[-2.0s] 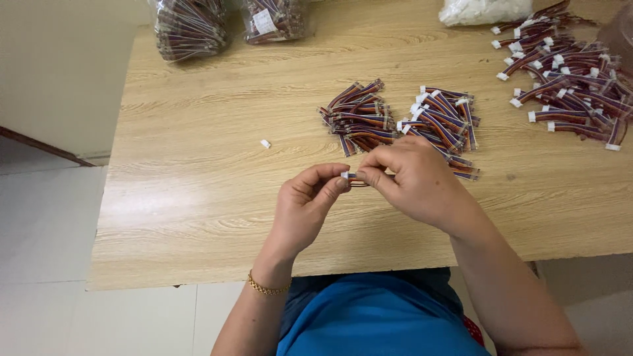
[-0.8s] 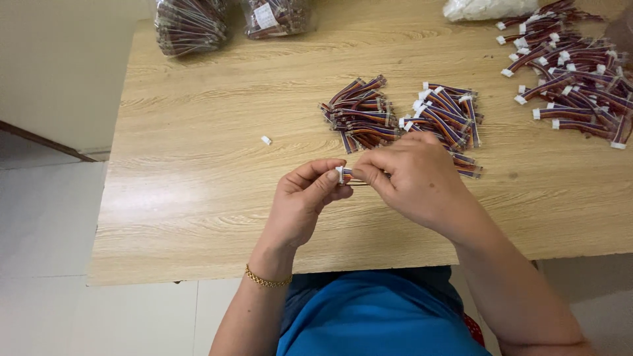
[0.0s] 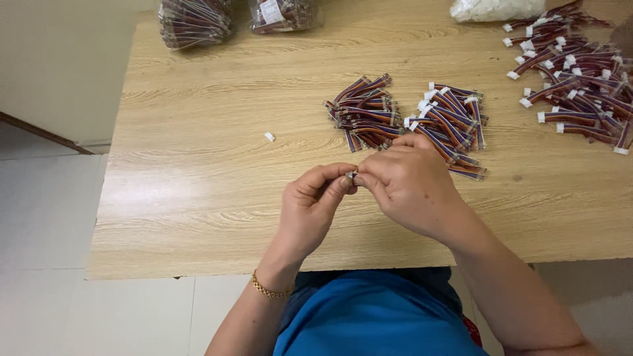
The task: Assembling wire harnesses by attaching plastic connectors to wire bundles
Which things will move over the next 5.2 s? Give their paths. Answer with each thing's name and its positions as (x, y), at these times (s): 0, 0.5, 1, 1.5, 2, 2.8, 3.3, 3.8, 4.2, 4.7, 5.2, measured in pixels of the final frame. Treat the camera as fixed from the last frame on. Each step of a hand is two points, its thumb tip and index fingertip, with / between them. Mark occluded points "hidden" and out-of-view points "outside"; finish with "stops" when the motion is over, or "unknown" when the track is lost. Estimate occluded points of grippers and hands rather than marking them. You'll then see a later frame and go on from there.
multicolored ribbon wire bundle: (370, 178) (374, 158) (370, 165) (375, 159) (378, 163) (391, 169) (373, 169) stops
small white plastic connector: (350, 175) (341, 150) (338, 156) (342, 147) (346, 154) (357, 161) (348, 166) (349, 169) stops
left hand: (346, 180)/(351, 167) (321, 157)/(327, 141) (353, 166)/(352, 170) (342, 166)/(348, 166) (349, 170)/(353, 166) (342, 168)/(342, 155) (341, 166)/(348, 157) (345, 171)/(351, 162) stops
right hand: (358, 176)/(363, 178) (379, 161)/(381, 171) (374, 165)/(380, 173) (377, 162)/(380, 170) (365, 168)/(365, 167) (370, 168)/(373, 177) (365, 197)/(361, 194) (368, 174)/(376, 183) stops

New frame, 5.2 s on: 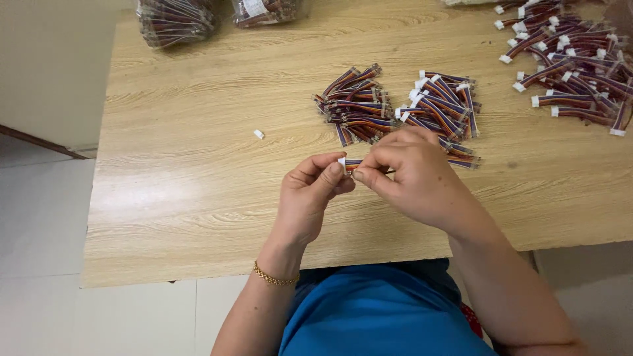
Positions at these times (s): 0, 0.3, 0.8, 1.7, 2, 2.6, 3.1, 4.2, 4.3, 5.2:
multicolored ribbon wire bundle: (363, 165) (361, 164) (363, 160) (388, 125) (379, 114) (424, 113) (423, 113) (421, 114) (421, 114) hidden
small white plastic connector: (342, 165) (342, 164) (344, 159) (364, 129) (360, 116) (405, 115) (405, 116) (397, 111) (397, 111) hidden
multicolored ribbon wire bundle: hidden hidden hidden hidden hidden hidden hidden (349, 146) (350, 144) (368, 130)
pile of wire bundles without connectors: (354, 106) (354, 106) (354, 106) (354, 106) (354, 106) (354, 106) (355, 102) (317, 127) stops
left hand: (338, 168)/(342, 158) (338, 166)/(341, 155) (340, 161)/(342, 149) (362, 133)/(364, 121) (358, 120)/(361, 109) (334, 115)/(338, 108) (355, 143)/(343, 121) (336, 168)/(326, 121) (334, 168)/(325, 119) (365, 140)/(372, 134)
right hand: (357, 171)/(368, 178) (359, 167)/(364, 174) (361, 166)/(364, 171) (389, 132)/(392, 135) (375, 122)/(378, 128) (425, 117)/(417, 108) (412, 116)/(415, 106) (358, 157)/(365, 140) (364, 151)/(367, 142) (372, 113)/(372, 85)

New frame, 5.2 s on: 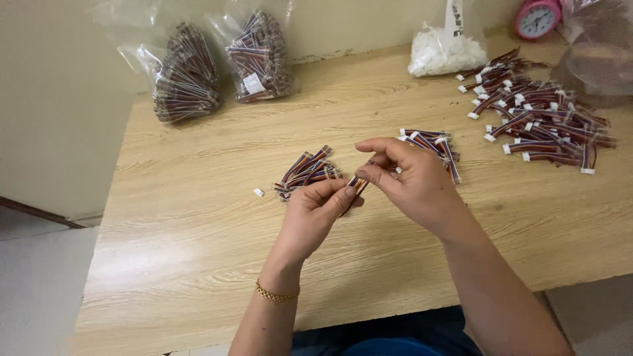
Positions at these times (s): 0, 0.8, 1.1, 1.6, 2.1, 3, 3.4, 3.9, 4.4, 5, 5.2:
multicolored ribbon wire bundle: (359, 183) (360, 196) (364, 197) (366, 199) (368, 198) (373, 192) (369, 199) (367, 209) (376, 222) (363, 203) (362, 204)
left hand: (358, 193)/(363, 186) (352, 194)/(362, 198) (367, 205)/(369, 199) (364, 204)/(366, 204) (368, 204)/(375, 201) (353, 207)/(360, 208) (353, 209)/(356, 212) (356, 212)/(356, 212) (359, 218)/(363, 219) (348, 198)/(349, 193) (346, 198)/(347, 195)
right hand: (361, 169)/(358, 145) (359, 169)/(352, 159) (360, 172)/(354, 163) (362, 177)/(354, 167) (364, 175)/(356, 164) (385, 168)/(391, 143) (377, 189)/(371, 182) (364, 205)/(373, 203) (365, 218)/(371, 229) (351, 200)/(351, 208) (349, 203)/(348, 210)

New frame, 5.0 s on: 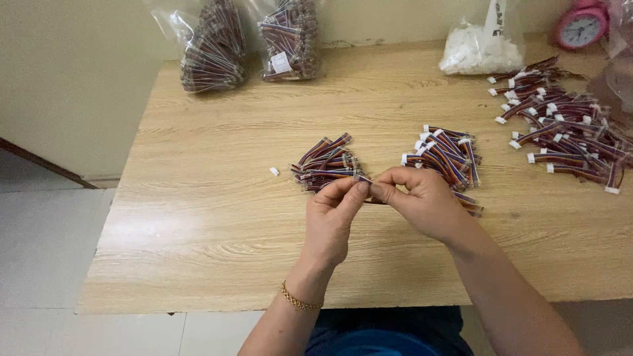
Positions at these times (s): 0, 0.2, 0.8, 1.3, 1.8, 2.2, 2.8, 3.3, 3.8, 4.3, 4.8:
multicolored ribbon wire bundle: (381, 191) (379, 191) (380, 190) (381, 194) (380, 199) (381, 202) (385, 201) (384, 203) (382, 203) (376, 200) (385, 203)
left hand: (366, 184)/(367, 179) (365, 184)/(366, 181) (361, 182)/(362, 180) (358, 184)/(362, 184) (353, 183)/(358, 188) (354, 190)/(362, 196) (353, 190)/(365, 188) (359, 195)/(361, 196) (340, 207)/(355, 192) (271, 174)/(280, 170) (271, 175)/(271, 168)
right hand: (370, 186)/(369, 194) (368, 188)/(365, 196) (367, 184)/(368, 196) (369, 188)/(372, 200) (367, 196)/(371, 204) (363, 198)/(367, 207) (372, 196)/(374, 205) (367, 201)/(365, 207) (363, 201)/(362, 206) (361, 196)/(358, 201) (366, 198)/(364, 204)

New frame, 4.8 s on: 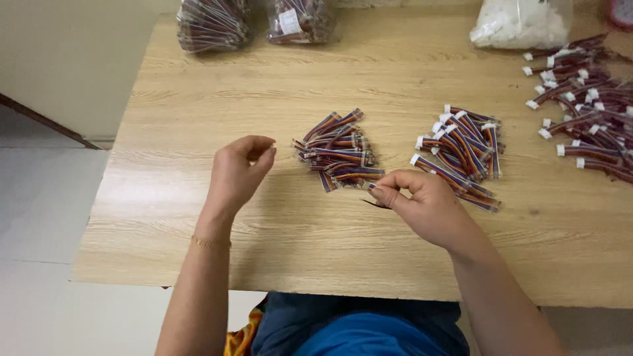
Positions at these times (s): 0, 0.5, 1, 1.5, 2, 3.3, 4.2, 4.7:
multicolored ribbon wire bundle: (396, 195) (401, 208) (391, 210) (390, 210) (393, 204) (396, 203) (400, 183) (399, 184)
small white plastic connector: (273, 146) (348, 189) (353, 196) (354, 197) (356, 195) (359, 196) (371, 175) (367, 178)
left hand: (273, 153)/(273, 145) (340, 192)/(348, 175) (344, 193)/(354, 177) (345, 194)/(354, 179) (346, 196)/(352, 180) (351, 197)/(355, 185) (366, 176)/(368, 161) (361, 178)/(364, 165)
right hand: (375, 187)/(372, 193) (378, 200)/(380, 210) (366, 205)/(371, 218) (365, 203)/(371, 215) (373, 201)/(379, 208) (375, 202)/(383, 209) (385, 180)/(388, 187) (384, 181)/(387, 183)

